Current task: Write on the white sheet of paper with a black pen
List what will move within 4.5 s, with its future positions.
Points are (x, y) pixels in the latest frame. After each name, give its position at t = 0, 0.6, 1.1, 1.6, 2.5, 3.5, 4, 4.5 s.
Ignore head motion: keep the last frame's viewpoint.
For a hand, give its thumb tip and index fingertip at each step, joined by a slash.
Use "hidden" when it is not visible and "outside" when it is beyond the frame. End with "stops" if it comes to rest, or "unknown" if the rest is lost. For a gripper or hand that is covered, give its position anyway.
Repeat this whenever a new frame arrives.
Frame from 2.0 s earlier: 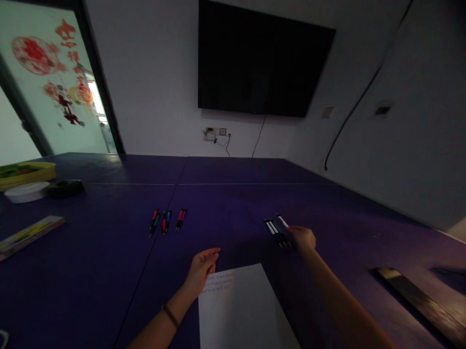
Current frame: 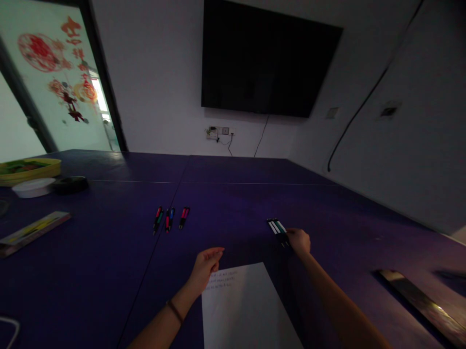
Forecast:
left hand: (222, 252)/(225, 250) (222, 252)/(225, 250) (222, 252)/(225, 250) (222, 252)/(224, 250) (222, 252)/(225, 251) (239, 253)/(240, 257) (277, 242)/(272, 230) (284, 247)/(280, 235)
right hand: (288, 233)/(286, 231) (277, 236)/(279, 233) (274, 230)/(277, 231) (274, 229)/(278, 225) (277, 236)/(280, 234) (294, 232)/(290, 229) (288, 235)/(287, 233) (286, 235)/(281, 232)

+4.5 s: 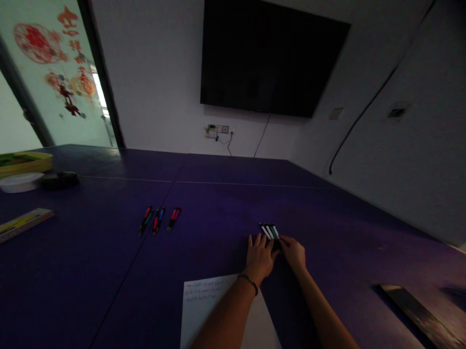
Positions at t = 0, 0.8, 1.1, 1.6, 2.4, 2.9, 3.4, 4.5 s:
left hand: (278, 253)/(274, 240) (281, 255)/(276, 241) (280, 254)/(274, 241) (277, 254)/(271, 238) (276, 255)/(274, 255) (274, 255)/(272, 256) (273, 253)/(271, 255) (274, 253)/(276, 254)

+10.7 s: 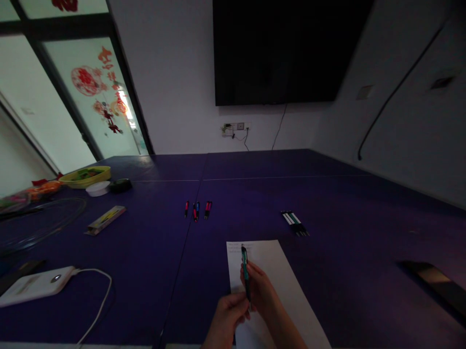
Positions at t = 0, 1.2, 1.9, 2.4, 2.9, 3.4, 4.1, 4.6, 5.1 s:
teal pen barrel: (245, 262) (237, 259) (236, 253) (238, 259) (234, 281) (238, 253) (244, 249) (240, 245) (240, 244)
black pen grip section: (248, 289) (247, 287) (242, 278) (243, 281) (241, 316) (246, 278) (251, 275) (247, 267) (245, 265)
white sheet of paper: (271, 294) (271, 294) (271, 294) (271, 294) (271, 294) (264, 301) stops
left hand: (249, 302)/(253, 308) (236, 261)/(243, 261) (239, 255)/(241, 258) (240, 258)/(243, 262) (234, 283)/(238, 288) (239, 253)/(242, 255) (246, 250)/(248, 252) (242, 246)/(244, 249) (241, 245)/(244, 249)
right hand: (245, 267)/(243, 265) (245, 271)/(240, 272) (236, 284)/(241, 294) (244, 283)/(240, 292) (256, 314)/(246, 320) (254, 313)/(253, 295) (253, 268)/(245, 280) (249, 270)/(246, 279) (244, 273)/(247, 279)

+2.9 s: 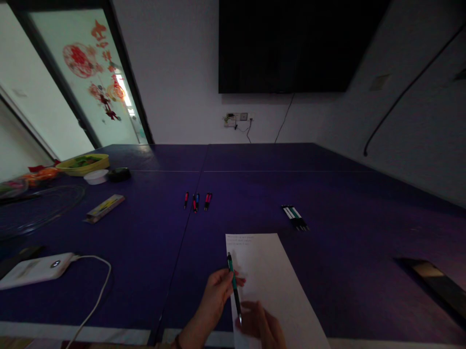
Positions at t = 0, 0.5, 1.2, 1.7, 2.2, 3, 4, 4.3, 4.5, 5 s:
teal pen barrel: (232, 271) (237, 245) (243, 241) (240, 237) (239, 237) (241, 238) (240, 241) (239, 240) (238, 238) (247, 242)
black pen grip section: (238, 305) (245, 269) (250, 266) (245, 259) (244, 257) (245, 258) (247, 265) (248, 268) (250, 272) (270, 281)
thin pen ink refill: hidden hidden hidden hidden hidden hidden hidden (245, 258) (246, 261) (266, 268)
left hand: (232, 274)/(237, 279) (239, 245)/(241, 247) (245, 242)/(247, 244) (242, 239)/(243, 241) (241, 238)/(243, 241) (242, 239)/(245, 244) (241, 238)/(244, 242) (240, 238)/(242, 241) (238, 237)/(241, 240) (251, 239)/(249, 242)
right hand: (253, 304)/(243, 308) (250, 302)/(251, 284) (252, 259)/(244, 271) (248, 261)/(244, 270) (243, 265)/(246, 270) (241, 263)/(245, 271) (247, 265)/(243, 262) (249, 269)/(245, 265) (250, 274)/(245, 268) (271, 285)/(264, 276)

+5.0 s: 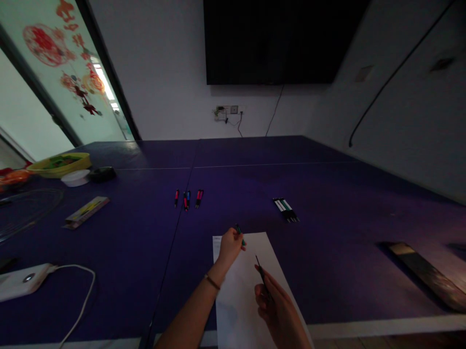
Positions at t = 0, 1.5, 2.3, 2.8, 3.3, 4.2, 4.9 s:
black pen grip section: (262, 275) (269, 275) (246, 271) (245, 260) (244, 271) (236, 232) (230, 263)
thin pen ink refill: (258, 263) (265, 262) (234, 245) (233, 248) (232, 232) (226, 234) (226, 236)
left hand: (244, 234)/(242, 237) (247, 227)/(244, 225) (231, 233)/(232, 239) (233, 240)/(234, 247) (233, 222)/(233, 229) (220, 226)/(221, 229) (226, 255)/(226, 256)
right hand: (264, 279)/(257, 270) (271, 279)/(264, 271) (247, 273)/(241, 267) (240, 262)/(243, 269) (236, 271)/(242, 285) (234, 234)/(237, 235) (233, 264)/(231, 274)

